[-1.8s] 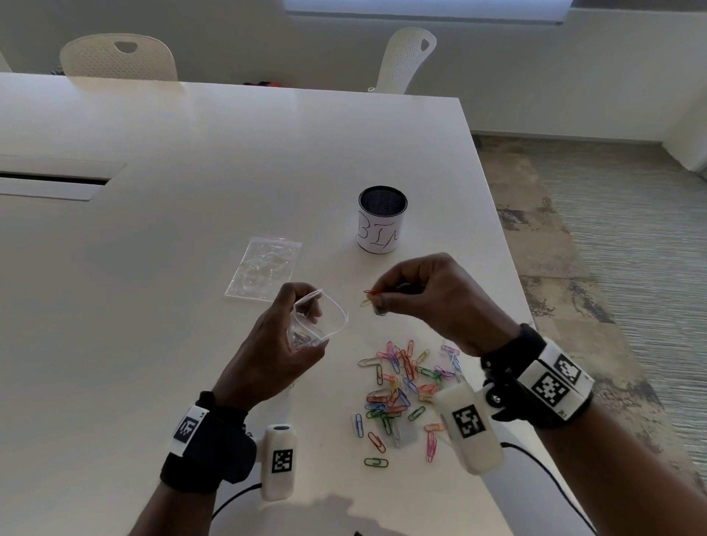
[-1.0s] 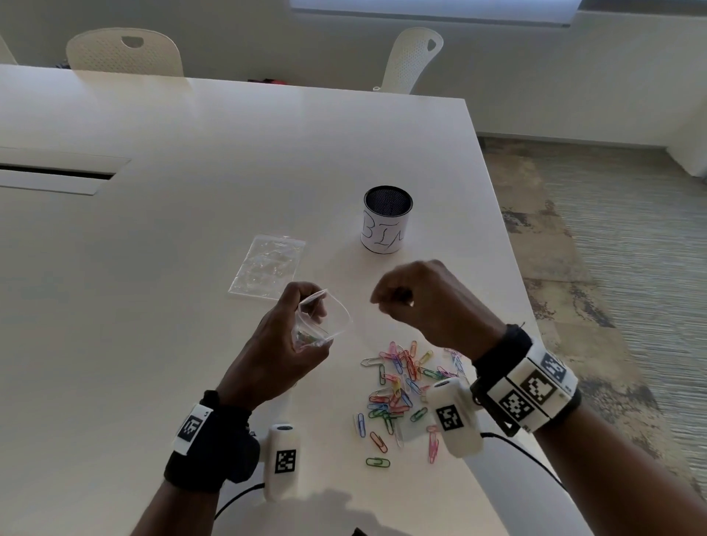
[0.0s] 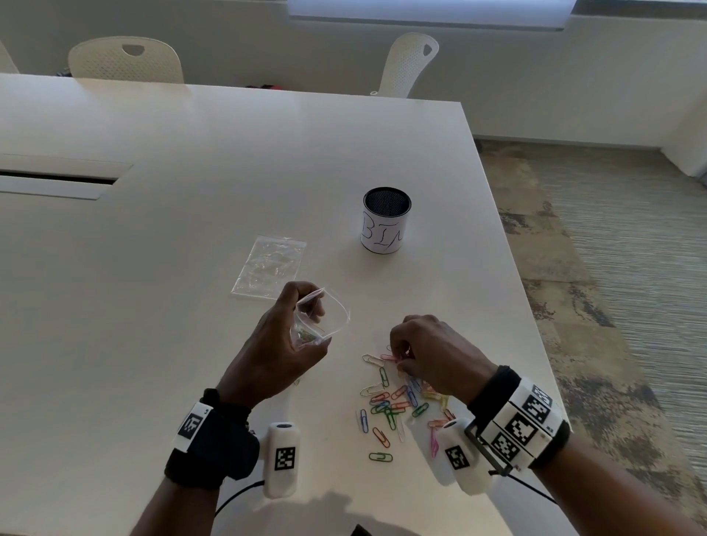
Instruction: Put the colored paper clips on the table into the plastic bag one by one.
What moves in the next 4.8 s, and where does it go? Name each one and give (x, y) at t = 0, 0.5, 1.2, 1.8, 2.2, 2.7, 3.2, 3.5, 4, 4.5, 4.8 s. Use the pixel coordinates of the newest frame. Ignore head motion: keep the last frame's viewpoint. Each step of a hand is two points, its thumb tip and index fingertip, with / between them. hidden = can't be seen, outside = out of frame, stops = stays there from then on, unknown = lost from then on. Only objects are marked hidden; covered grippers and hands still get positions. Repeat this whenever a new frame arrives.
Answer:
pinch of pink paper clips: (395, 357) (391, 320) (327, 301) hidden hidden hidden hidden hidden hidden hidden hidden
pinch of blue and mixed paper clips: hidden hidden hidden (456, 374) (446, 375) (434, 377) (418, 370) (422, 364) (404, 329) (317, 308) hidden
right hand: (399, 358)/(398, 359) (399, 333)/(402, 327) (340, 298)/(334, 296) (472, 336)/(458, 327) (450, 381)/(440, 358) (422, 404)/(436, 370) (406, 379)/(407, 353) (417, 363)/(409, 359) (408, 336)/(403, 326) (322, 316)/(318, 308) (352, 295)/(345, 288)

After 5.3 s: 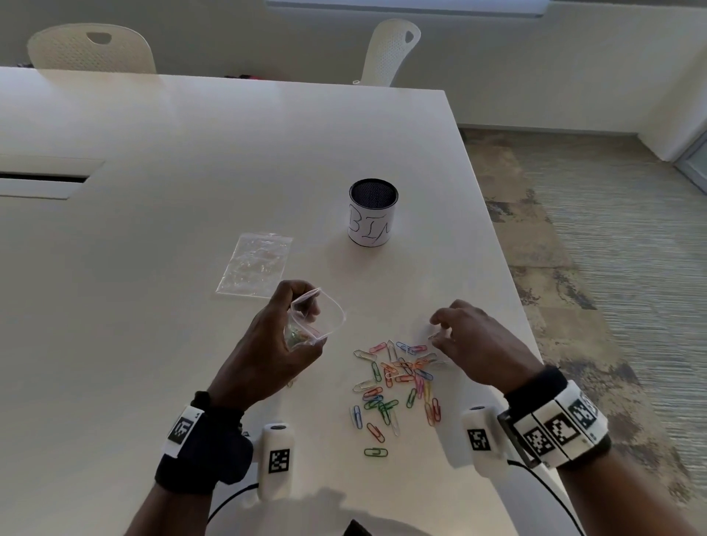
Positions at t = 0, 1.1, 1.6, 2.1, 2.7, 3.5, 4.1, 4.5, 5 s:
pinch of red and orange paper clips: (400, 371) (385, 359) (379, 318) (311, 310) hidden hidden hidden hidden hidden
pinch of green and mixed paper clips: hidden hidden (385, 356) (385, 356) (385, 356) (393, 362) (409, 381) (397, 379) (400, 330)
right hand: (433, 336)/(430, 320) (396, 353)/(389, 361) (387, 324)/(385, 315) (322, 311)/(313, 302) (351, 283)/(345, 282) (382, 375)/(380, 362) (404, 392)/(391, 370) (399, 366)/(392, 369) (408, 336)/(407, 333)

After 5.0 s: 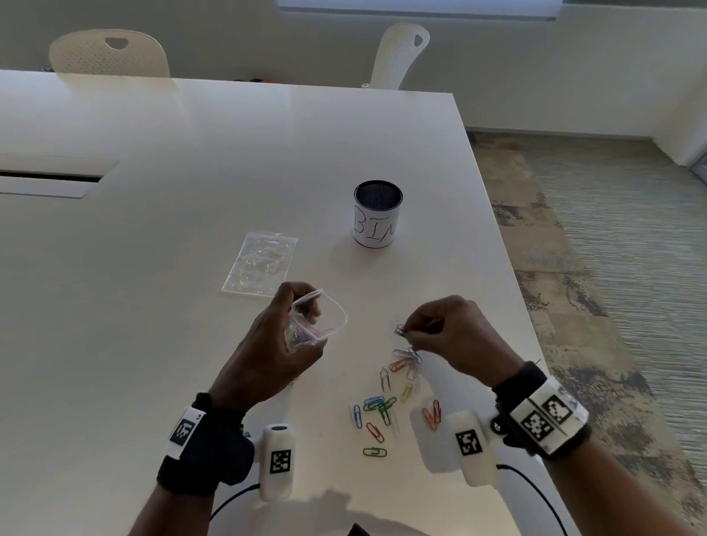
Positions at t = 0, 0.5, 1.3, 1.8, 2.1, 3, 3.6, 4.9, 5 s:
pinch of green and mixed paper clips: (401, 330) (315, 311) hidden hidden hidden hidden hidden hidden hidden
pinch of red and blue paper clips: (401, 362) (401, 362) (401, 362) (404, 363) (395, 372) (390, 329) (322, 301) hidden hidden
pinch of blue and green paper clips: (377, 406) (377, 406) (377, 406) (377, 406) (377, 406) (377, 406) (377, 406) (410, 367) (408, 362)
right hand: (409, 337)/(408, 334) (327, 310)/(323, 305) (438, 432)/(434, 365) (400, 393)/(396, 329) (397, 376)/(384, 365) (394, 336)/(396, 334) (329, 304)/(321, 298) (403, 385)/(404, 344) (402, 376)/(401, 352)

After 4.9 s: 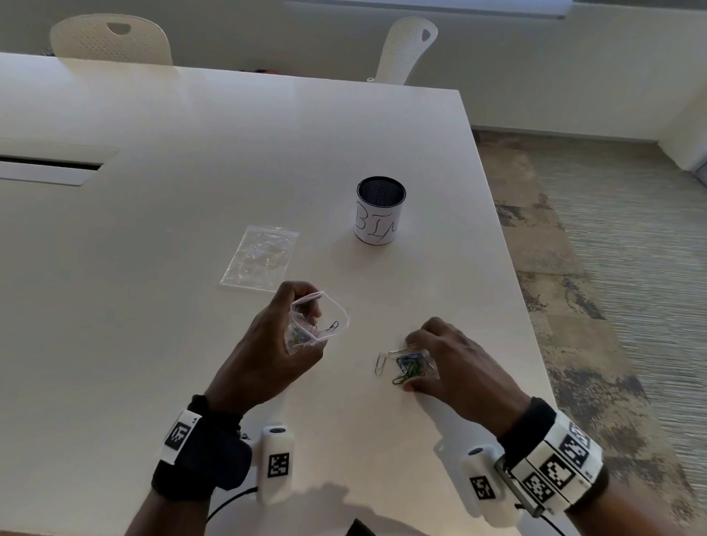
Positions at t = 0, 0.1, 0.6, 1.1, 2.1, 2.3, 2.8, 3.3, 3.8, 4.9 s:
pinch of blue and green paper clips: (409, 366) (407, 361) (399, 356) (386, 314) hidden hidden hidden hidden hidden hidden
pinch of dark red and green paper clips: hidden hidden hidden (396, 355) (396, 355) (384, 363) (379, 356) (389, 348) (328, 311) hidden
right hand: (401, 384)/(403, 343) (400, 375)/(400, 351) (407, 362)/(404, 359) (391, 323)/(393, 314) (394, 371)/(388, 338) (379, 376)/(377, 360) (392, 353)/(381, 349) (397, 342)/(394, 341) (344, 305)/(341, 298) (395, 388)/(406, 356)

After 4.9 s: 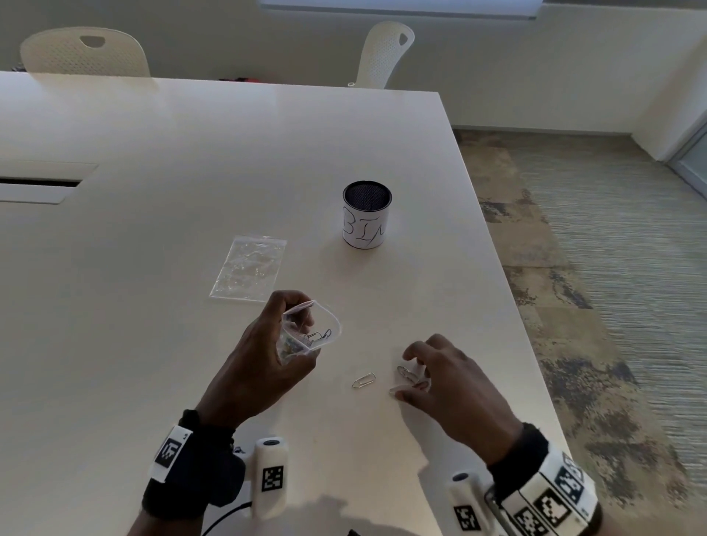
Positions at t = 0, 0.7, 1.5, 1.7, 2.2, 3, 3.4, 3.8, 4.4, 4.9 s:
pinch of silver and white paper clips: (410, 377) (371, 355) (310, 320) hidden hidden hidden hidden hidden hidden hidden
pale paper clip: (363, 381) (363, 381) (363, 381) (363, 381) (354, 379) (306, 318) hidden hidden hidden hidden
red paper clip: (416, 386) (416, 386) (416, 386) (416, 386) (416, 386) (416, 386) (416, 386) (411, 389) (409, 387) (381, 366)
right hand: (392, 391)/(400, 358) (395, 365)/(395, 364) (320, 314)/(312, 312) (358, 327)/(350, 326) (367, 374)/(360, 380) (320, 318)/(313, 314) (392, 333)/(385, 331) (409, 390)/(412, 387) (409, 384)/(403, 382) (382, 360)/(376, 363)

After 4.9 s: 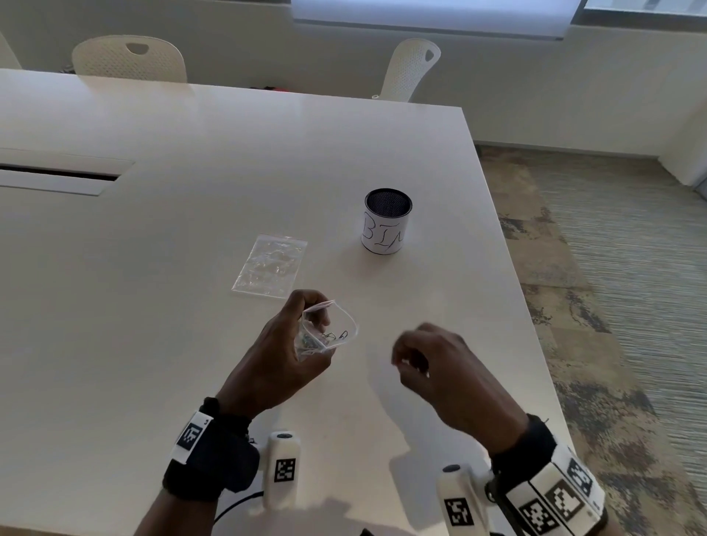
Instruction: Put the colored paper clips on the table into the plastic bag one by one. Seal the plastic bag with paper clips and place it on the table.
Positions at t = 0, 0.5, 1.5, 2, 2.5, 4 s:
clear zip plastic bag: (326, 330) (318, 331) (315, 334) (360, 348) (370, 362) (374, 357)
left hand: (330, 349)/(326, 315) (331, 349)/(324, 310) (320, 370)/(301, 356) (326, 333)/(333, 317) (362, 332)/(361, 325) (359, 331)/(345, 339)
right hand: (396, 361)/(390, 363) (330, 314)/(330, 294) (343, 298)/(341, 297) (397, 335)/(398, 334) (388, 335)/(391, 328) (397, 322)/(398, 326)

